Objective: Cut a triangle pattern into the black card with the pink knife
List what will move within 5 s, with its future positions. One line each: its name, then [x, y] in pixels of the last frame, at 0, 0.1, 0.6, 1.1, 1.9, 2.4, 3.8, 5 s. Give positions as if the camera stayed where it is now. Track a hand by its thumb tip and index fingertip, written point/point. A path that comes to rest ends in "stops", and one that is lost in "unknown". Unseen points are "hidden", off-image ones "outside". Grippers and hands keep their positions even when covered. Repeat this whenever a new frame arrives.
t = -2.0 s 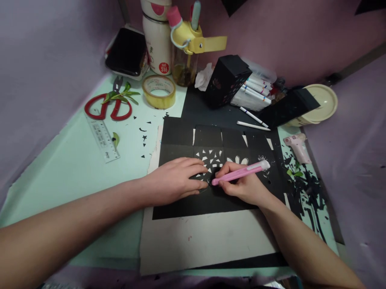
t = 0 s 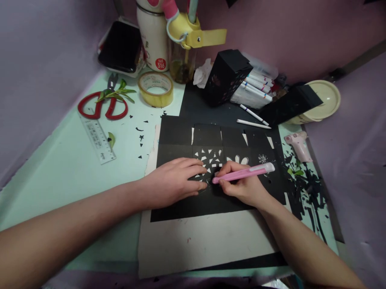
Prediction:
pink craft knife: [243, 173] [244, 173] [247, 172] [244, 179] [246, 176] [246, 180] [242, 210] [236, 212]
right hand: [218, 182]/[220, 182] [219, 181]/[220, 180] [221, 178]/[223, 178] [217, 182]/[218, 183] [221, 178]/[223, 182] [220, 175]/[218, 179] [218, 186]/[216, 191] [214, 189]/[214, 193]

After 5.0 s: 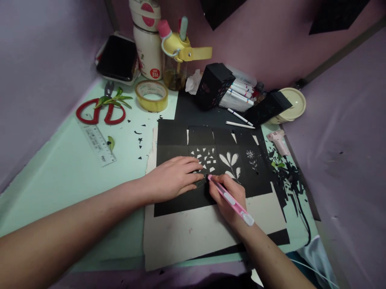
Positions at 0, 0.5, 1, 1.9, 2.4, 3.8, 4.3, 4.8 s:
pink craft knife: [230, 200] [232, 200] [230, 201] [229, 205] [227, 203] [229, 199] [220, 187] [253, 185]
right hand: [211, 182]/[210, 186] [211, 183]/[212, 185] [211, 182]/[211, 183] [211, 183]/[209, 188] [210, 181]/[209, 186] [209, 182]/[207, 182] [209, 175]/[209, 174] [238, 165]/[246, 167]

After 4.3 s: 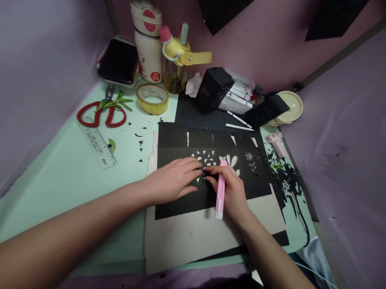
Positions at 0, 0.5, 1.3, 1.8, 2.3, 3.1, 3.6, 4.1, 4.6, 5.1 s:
pink craft knife: [221, 189] [253, 188] [260, 199] [244, 198] [261, 201] [264, 177] [247, 186] [248, 186] [247, 196] [245, 194]
left hand: [196, 189]/[202, 174] [196, 188]/[202, 173] [193, 185]/[207, 173] [195, 185]/[210, 167] [199, 177]/[201, 174] [199, 202]/[208, 191] [199, 203]/[209, 189] [200, 205]/[210, 192] [200, 212]/[212, 196] [199, 212]/[212, 195]
right hand: [210, 177]/[210, 176] [238, 167]/[246, 169] [245, 176]/[242, 175] [230, 179]/[227, 177] [245, 178]/[239, 170] [237, 171]/[237, 174] [223, 177]/[228, 183] [224, 180]/[229, 184] [224, 186]/[229, 190] [222, 185]/[226, 189]

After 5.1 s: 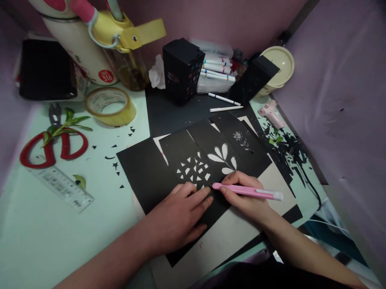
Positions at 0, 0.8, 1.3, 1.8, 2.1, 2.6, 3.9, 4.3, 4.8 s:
pink craft knife: [248, 191] [247, 185] [249, 183] [252, 183] [248, 186] [247, 186] [247, 187] [249, 186] [255, 185]
right hand: [221, 186]/[226, 191] [218, 183]/[226, 188] [221, 180]/[230, 186] [224, 181]/[233, 186] [220, 183]/[227, 189] [219, 183]/[227, 188] [219, 184]/[226, 189] [221, 182]/[230, 188] [226, 179]/[233, 186]

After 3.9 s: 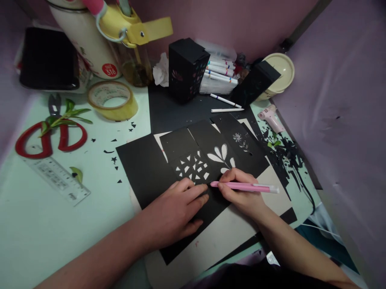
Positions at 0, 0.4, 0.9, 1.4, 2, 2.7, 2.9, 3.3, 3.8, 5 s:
pink craft knife: [245, 187] [247, 186] [253, 185] [248, 189] [242, 195] [237, 209] [237, 210] [240, 212] [237, 212] [247, 212]
right hand: [218, 183]/[225, 188] [219, 181]/[229, 187] [225, 179]/[232, 185] [220, 184]/[223, 187] [216, 184]/[219, 189] [214, 191]/[213, 197] [215, 191]/[216, 202] [216, 191]/[221, 204] [213, 192]/[214, 199] [219, 192]/[220, 199]

